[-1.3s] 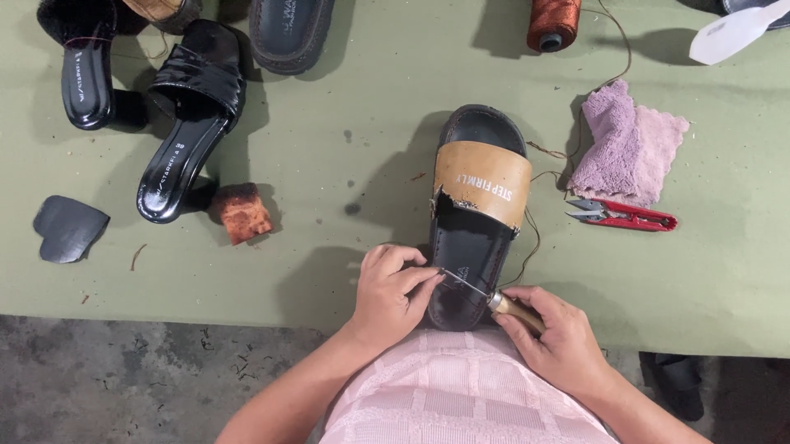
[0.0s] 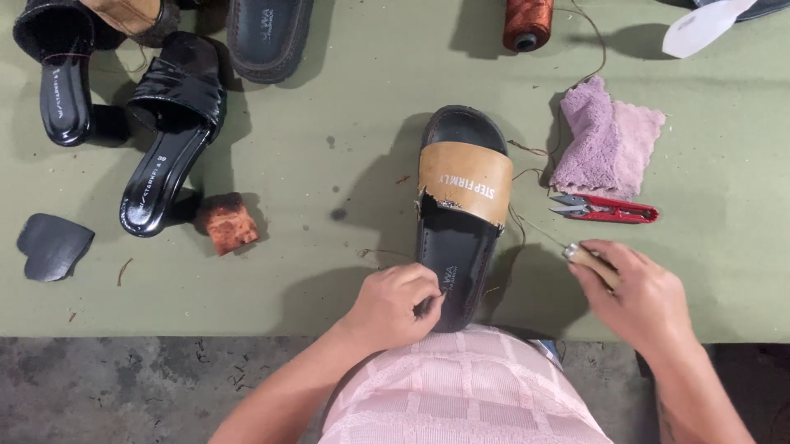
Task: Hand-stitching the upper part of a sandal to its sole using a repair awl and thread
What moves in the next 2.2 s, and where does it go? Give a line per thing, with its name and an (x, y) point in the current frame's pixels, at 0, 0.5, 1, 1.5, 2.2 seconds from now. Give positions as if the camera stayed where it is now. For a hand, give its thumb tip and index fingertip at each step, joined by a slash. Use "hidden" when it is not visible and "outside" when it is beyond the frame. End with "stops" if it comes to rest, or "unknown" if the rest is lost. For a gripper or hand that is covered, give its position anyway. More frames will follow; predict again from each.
brown stitching thread: (444, 295) (443, 286) (444, 290) (456, 293) (465, 282)
left hand: (436, 292)/(431, 303) (435, 283)/(435, 286) (435, 294)/(438, 293) (426, 298)/(432, 296) (438, 274)/(438, 265)
right hand: (576, 272)/(583, 251) (451, 308)/(465, 294) (455, 291)/(458, 293) (481, 294)/(476, 283) (510, 309)/(492, 312)

